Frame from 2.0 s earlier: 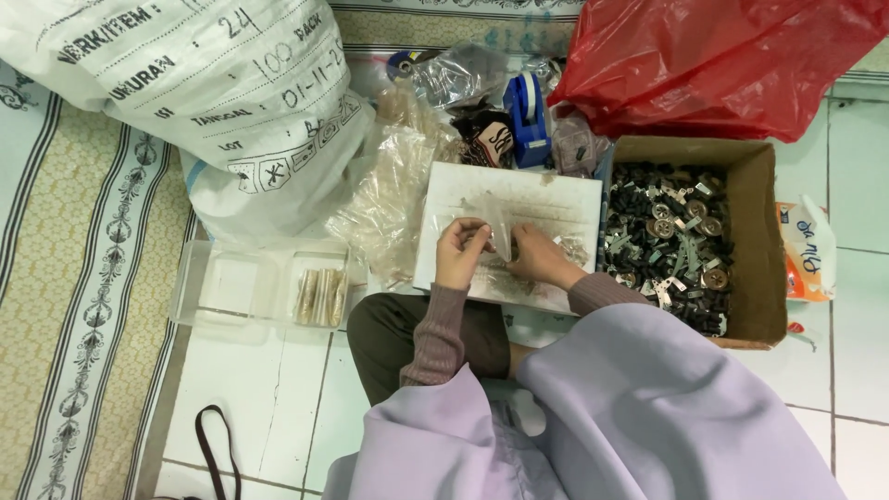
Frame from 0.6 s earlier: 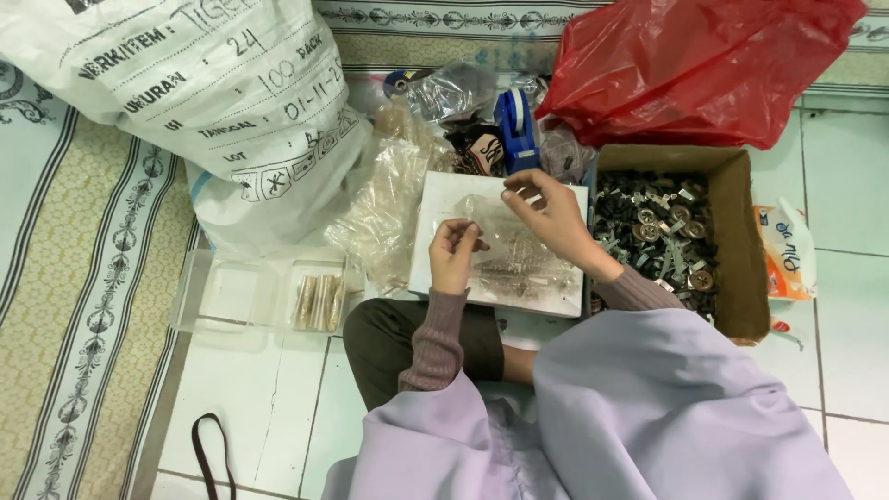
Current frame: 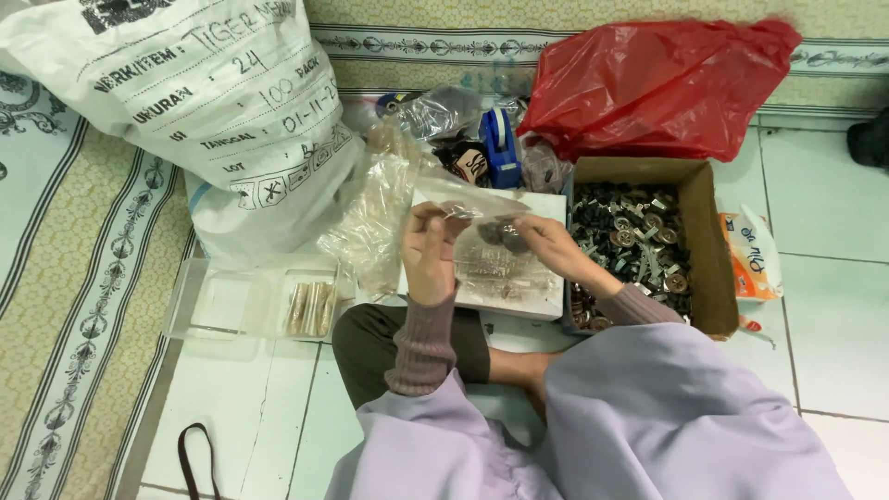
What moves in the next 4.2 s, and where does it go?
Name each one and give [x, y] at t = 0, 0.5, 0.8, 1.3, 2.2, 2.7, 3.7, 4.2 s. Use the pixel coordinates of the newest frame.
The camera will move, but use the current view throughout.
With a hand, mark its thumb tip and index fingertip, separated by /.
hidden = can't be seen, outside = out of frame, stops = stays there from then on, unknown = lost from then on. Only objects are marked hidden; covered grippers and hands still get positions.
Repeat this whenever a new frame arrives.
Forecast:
clear plastic bag with round metal parts: [479, 218] [488, 228] [481, 206] [502, 219] [537, 159] [548, 95] [539, 135] [549, 132]
left hand: [434, 217]/[436, 208] [511, 267]/[508, 255] [503, 257]/[495, 245] [509, 252]/[499, 244] [529, 164]/[516, 148] [530, 106]/[519, 92] [522, 139]/[520, 127] [529, 146]/[529, 135]
right hand: [512, 219]/[498, 226] [521, 264]/[515, 242] [538, 240]/[534, 230] [525, 249]/[521, 239] [561, 157]/[556, 147] [580, 107]/[567, 81] [549, 155]/[541, 145] [555, 150]/[548, 143]

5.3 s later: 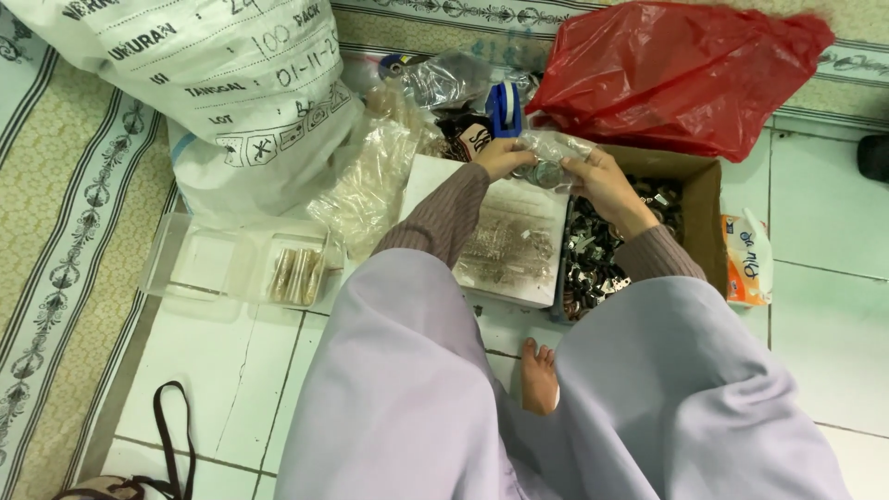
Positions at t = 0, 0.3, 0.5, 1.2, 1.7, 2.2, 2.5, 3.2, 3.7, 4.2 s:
clear plastic bag with round metal parts: [553, 158] [542, 164] [532, 173] [530, 189] [539, 182] [539, 208] [525, 210] [528, 210] [531, 217] [532, 202]
left hand: [540, 161]/[537, 157] [524, 176]/[521, 170] [511, 193]/[510, 188] [514, 182]/[525, 183] [518, 185]/[528, 177] [504, 192]/[515, 192] [506, 194]/[511, 194] [503, 193]/[511, 189] [507, 206]/[514, 198] [508, 190]/[515, 176]
right hand: [561, 158]/[555, 141] [551, 180]/[548, 155] [547, 163]/[544, 140] [537, 228]/[518, 218] [554, 189]/[549, 179] [587, 208]/[565, 201] [566, 210]/[548, 209] [567, 194]/[557, 192] [573, 213]/[556, 210] [568, 198]/[568, 189]

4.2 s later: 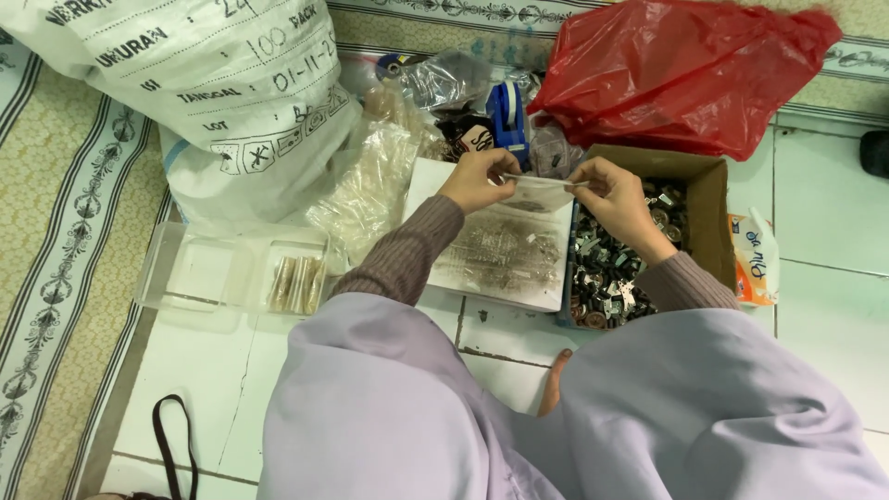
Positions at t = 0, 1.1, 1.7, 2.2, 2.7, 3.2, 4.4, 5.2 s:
clear plastic bag with round metal parts: [536, 194] [532, 200] [531, 201] [537, 194] [538, 187] [539, 185] [528, 190] [539, 159]
left hand: [511, 182]/[518, 169] [505, 186]/[516, 180] [517, 193]/[522, 177] [507, 185]/[520, 181] [522, 183]/[526, 165] [513, 183]/[516, 175] [519, 187]/[525, 171] [549, 153]/[541, 156]
right hand: [573, 190]/[572, 180] [563, 190]/[558, 187] [560, 201]/[554, 188] [570, 197]/[566, 201] [557, 190]/[561, 162] [567, 182]/[564, 173] [553, 183]/[546, 174] [563, 159]/[563, 146]

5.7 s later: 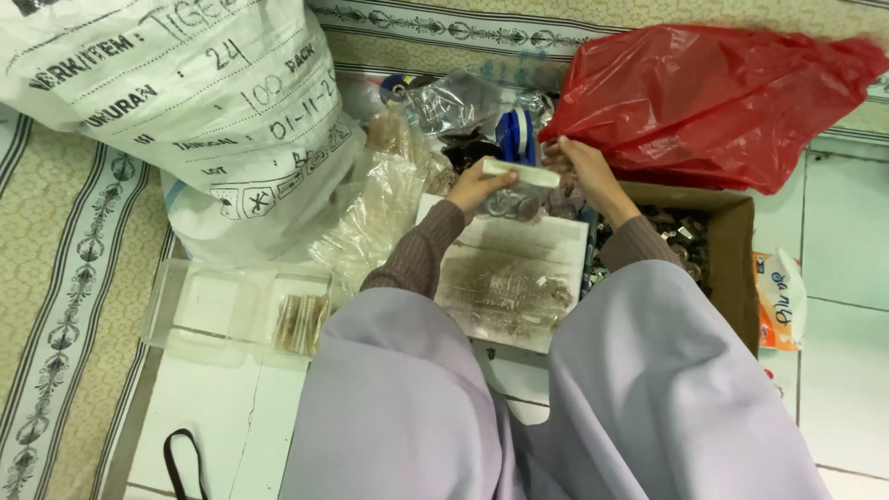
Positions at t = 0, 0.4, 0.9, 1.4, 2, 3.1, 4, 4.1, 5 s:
clear plastic bag with round metal parts: [518, 189] [490, 230] [489, 234] [492, 237] [495, 237] [491, 226] [491, 193] stops
left hand: [527, 177]/[515, 169] [485, 210]/[483, 219] [486, 215]/[484, 225] [488, 218]/[488, 226] [489, 219]/[490, 226] [483, 208]/[486, 216] [491, 177]/[497, 192] [490, 178]/[496, 192] [512, 198]/[505, 194]
right hand: [560, 135]/[549, 147] [546, 177]/[552, 176] [553, 174]/[553, 174] [540, 185]/[557, 186] [544, 200]/[549, 206] [553, 189]/[557, 190] [499, 186]/[500, 176] [500, 183]/[500, 174] [498, 177]/[500, 182]

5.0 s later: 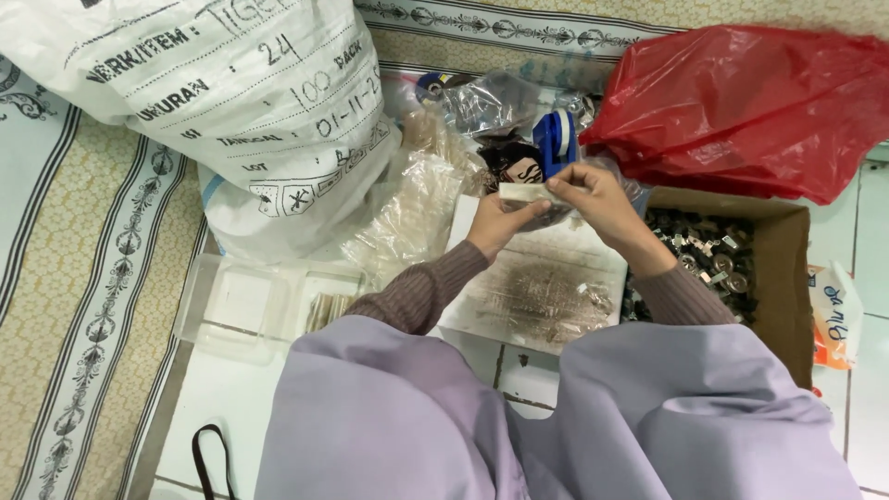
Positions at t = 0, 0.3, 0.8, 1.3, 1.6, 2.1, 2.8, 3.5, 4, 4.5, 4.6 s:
clear plastic bag with round metal parts: [535, 203] [533, 197] [503, 202] [398, 232] [347, 267] [289, 290] [311, 304] [314, 303] [318, 298] [301, 314] [301, 314]
left hand: [556, 204]/[545, 199] [543, 197]/[534, 190] [509, 201]/[501, 184] [401, 245]/[396, 232] [353, 278]/[344, 285] [297, 302]/[294, 306] [318, 305]/[316, 311] [327, 299]/[317, 286] [328, 302]/[316, 286] [354, 257]/[334, 235] [373, 241]/[355, 215]
right hand: [544, 183]/[545, 188] [545, 192]/[546, 185] [522, 201]/[522, 190] [414, 226]/[404, 218] [362, 256]/[357, 252] [316, 283]/[300, 265] [353, 309]/[326, 284] [350, 309]/[321, 287] [355, 308]/[324, 285] [357, 277]/[331, 244] [375, 262]/[356, 227]

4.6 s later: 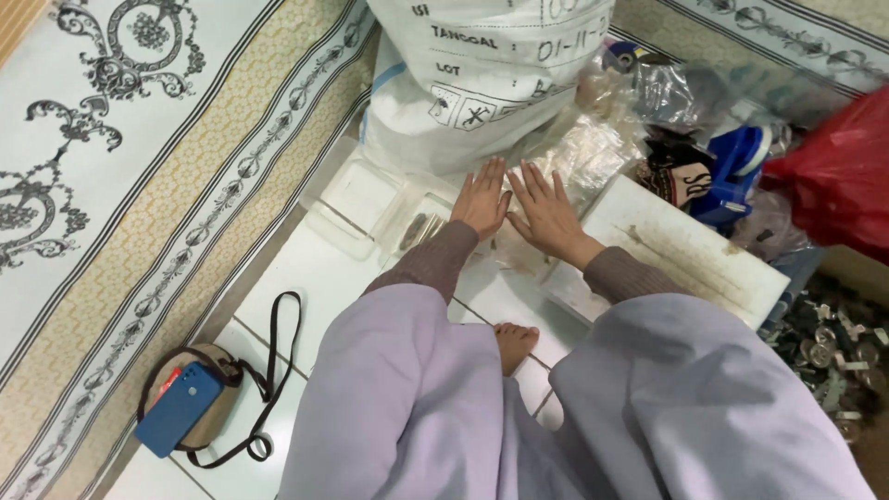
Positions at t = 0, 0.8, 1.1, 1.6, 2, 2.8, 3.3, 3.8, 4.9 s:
dark brown patterned cloth with lettering: [679, 174] [679, 174] [679, 174] [679, 174] [679, 160] [727, 212] [717, 215] [719, 216] [703, 229]
left hand: [508, 192]/[501, 160] [668, 233]/[682, 197] [734, 285]/[760, 251] [701, 227]/[691, 221] [668, 201]/[657, 187] [691, 179]/[693, 171] [702, 173]/[702, 174] [720, 196]/[711, 192] [679, 197]/[687, 193]
right hand: [509, 212]/[509, 171] [682, 252]/[720, 218] [764, 307]/[817, 280] [759, 282]/[769, 259] [685, 212]/[687, 192] [713, 187]/[718, 200] [731, 195]/[718, 199] [731, 180]/[725, 197] [704, 215]/[698, 207]

